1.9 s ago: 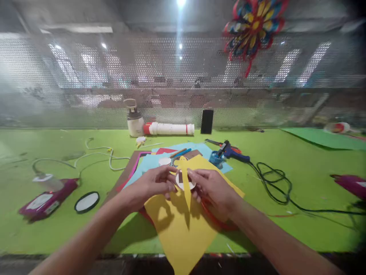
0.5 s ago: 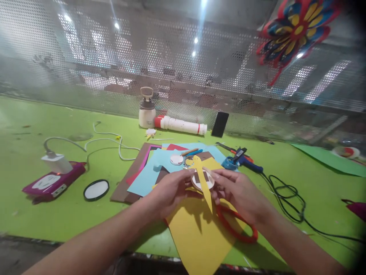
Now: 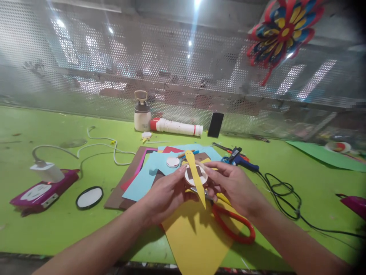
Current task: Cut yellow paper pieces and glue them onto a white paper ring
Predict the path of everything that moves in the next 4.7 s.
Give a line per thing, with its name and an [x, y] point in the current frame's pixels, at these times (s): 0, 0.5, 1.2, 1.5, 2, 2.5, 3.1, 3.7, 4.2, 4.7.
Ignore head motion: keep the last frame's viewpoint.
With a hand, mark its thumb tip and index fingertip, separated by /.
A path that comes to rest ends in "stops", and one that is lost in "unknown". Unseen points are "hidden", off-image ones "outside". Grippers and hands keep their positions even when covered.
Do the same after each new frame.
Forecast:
yellow paper figure with brown strip: [196, 177] [161, 146] [140, 136] [150, 142] [161, 150] [167, 154] [179, 167] [214, 208] [199, 198] [196, 202]
white paper ring: [196, 176] [161, 145] [139, 136] [149, 140] [161, 149] [167, 153] [180, 165] [215, 207] [201, 197] [198, 200]
small white round cap: [173, 162] [173, 162] [173, 162] [171, 162] [201, 168] [204, 172] [184, 167] [166, 162] stops
left hand: [189, 166]/[207, 171] [153, 141]/[166, 138] [126, 129]/[144, 123] [138, 134]/[154, 130] [153, 142]/[166, 141] [160, 145]/[173, 147] [172, 153]/[186, 156] [207, 187]/[222, 197] [197, 183]/[212, 191] [205, 197]/[205, 193]
right hand: [202, 169]/[196, 167] [198, 140]/[200, 150] [181, 149]/[181, 146] [170, 166]/[169, 160] [209, 172]/[209, 173] [210, 178]/[211, 178] [180, 168]/[177, 170] [211, 176]/[209, 179] [208, 175]/[207, 181] [200, 165]/[198, 169]

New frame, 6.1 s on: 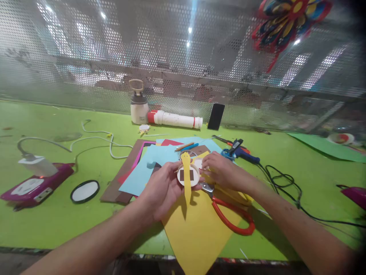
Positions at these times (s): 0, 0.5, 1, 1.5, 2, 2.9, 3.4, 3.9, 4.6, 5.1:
yellow paper figure with brown strip: [187, 177] [193, 186] [207, 165] [216, 168] [214, 172] [193, 162] [195, 163] [192, 157] [198, 164] [200, 170]
white paper ring: [188, 176] [195, 183] [192, 177] [182, 173] [164, 173] [158, 174] stops
small white round cap: [198, 163] [200, 164] [201, 165] [201, 165] [201, 165] [201, 165] [201, 168] [200, 167] [202, 171] [202, 173]
left hand: [183, 166]/[196, 163] [191, 170]/[204, 172] [194, 167]/[197, 166] [190, 174]/[182, 153] [172, 172]/[162, 156] [195, 157]/[192, 159] [200, 159]/[198, 158] [195, 154]/[192, 153] [202, 163]/[195, 163] [204, 160]/[197, 164]
right hand: [205, 171]/[205, 174] [193, 165]/[195, 170] [221, 150]/[220, 151] [223, 150]/[223, 149] [221, 155]/[221, 157] [208, 159]/[210, 156] [202, 175]/[195, 159] [201, 176]/[197, 146] [203, 174]/[198, 146] [201, 167]/[197, 148]

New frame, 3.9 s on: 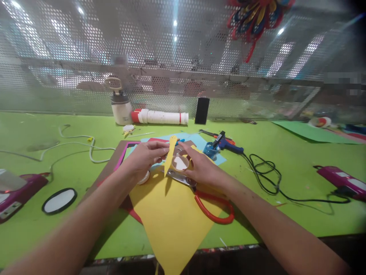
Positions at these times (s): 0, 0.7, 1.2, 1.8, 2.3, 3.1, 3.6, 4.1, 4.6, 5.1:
yellow paper figure with brown strip: [170, 154] [177, 160] [179, 166] [174, 159] [171, 157] [172, 161] [172, 162] [175, 162] [174, 166] [172, 170]
small white round cap: [180, 163] [182, 167] [180, 169] [178, 159] [175, 155] [174, 159] [174, 160] [175, 161] [173, 164] [174, 165]
left hand: [172, 150]/[171, 150] [180, 159]/[175, 159] [182, 156]/[176, 160] [177, 150]/[172, 155] [173, 149]/[167, 147] [175, 150]/[175, 150] [174, 146]/[177, 152] [179, 155]/[180, 161] [175, 150]/[178, 162] [174, 151]/[177, 163]
right hand: [183, 171]/[177, 142] [184, 170]/[177, 143] [180, 163]/[175, 145] [184, 158]/[182, 149] [178, 157]/[175, 158] [177, 158]/[178, 161] [179, 159]/[179, 162] [181, 159]/[182, 163] [180, 164]/[183, 167] [180, 163]/[184, 169]

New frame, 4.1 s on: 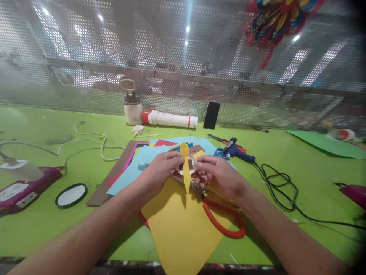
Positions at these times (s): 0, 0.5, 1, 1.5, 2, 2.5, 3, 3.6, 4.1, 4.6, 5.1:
yellow paper figure with brown strip: [186, 167] [185, 171] [183, 175] [187, 171] [192, 184] [193, 186] [186, 168] [179, 160] [179, 163] [151, 138] [151, 139]
small white round cap: [187, 167] [185, 169] [185, 170] [189, 168] [196, 181] [196, 184] [187, 167] [179, 160] [177, 161] [150, 139] [150, 138]
left hand: [191, 160]/[192, 166] [186, 155]/[188, 167] [185, 155]/[188, 168] [194, 164]/[199, 163] [200, 175]/[202, 170] [203, 178]/[201, 181] [192, 162]/[192, 165] [183, 154]/[186, 156] [180, 155]/[183, 157] [153, 134]/[156, 135] [152, 133]/[153, 134]
right hand: [193, 164]/[193, 169] [191, 169]/[194, 173] [191, 168]/[195, 174] [194, 163]/[195, 167] [194, 162]/[194, 165] [194, 162]/[197, 167] [195, 156]/[194, 161] [183, 176]/[190, 182] [187, 168]/[192, 177] [170, 174]/[173, 182] [142, 184]/[143, 172]

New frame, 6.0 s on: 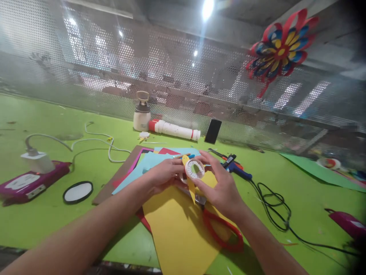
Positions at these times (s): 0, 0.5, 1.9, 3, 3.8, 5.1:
yellow paper figure with brown strip: [189, 179] [195, 178] [200, 170] [176, 170] hidden [93, 195]
white paper ring: [195, 170] [198, 172] [202, 169] [178, 165] hidden [100, 183]
small white round cap: [176, 162] [189, 173] [193, 169] hidden hidden hidden
left hand: [193, 173]/[196, 170] [194, 176]/[203, 170] [195, 168]/[206, 167] [179, 164]/[179, 159] unknown
right hand: [196, 178]/[199, 152] [200, 180]/[199, 158] [205, 180]/[207, 157] [199, 175]/[194, 168] [200, 174]/[196, 169] [214, 217]/[202, 191]

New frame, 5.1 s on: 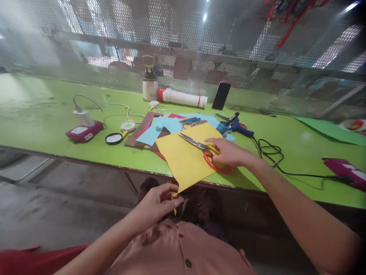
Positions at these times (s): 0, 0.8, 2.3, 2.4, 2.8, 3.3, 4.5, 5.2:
red and yellow handled scissors: [208, 150] [213, 149] [238, 131] [240, 130] [216, 111] [216, 117] [222, 148] [238, 150]
large yellow paper sheet: [189, 154] [188, 155] [159, 140] [158, 140] [152, 137] hidden [192, 150] [192, 148]
left hand: [184, 201]/[183, 194] [185, 185]/[181, 196] [112, 119]/[117, 111] unknown
right hand: [213, 157]/[205, 141] [212, 151]/[209, 145] [231, 143]/[229, 136] [231, 141]/[228, 130] [204, 123]/[205, 110] [200, 122]/[199, 118] [220, 156]/[219, 144] [237, 155]/[237, 148]

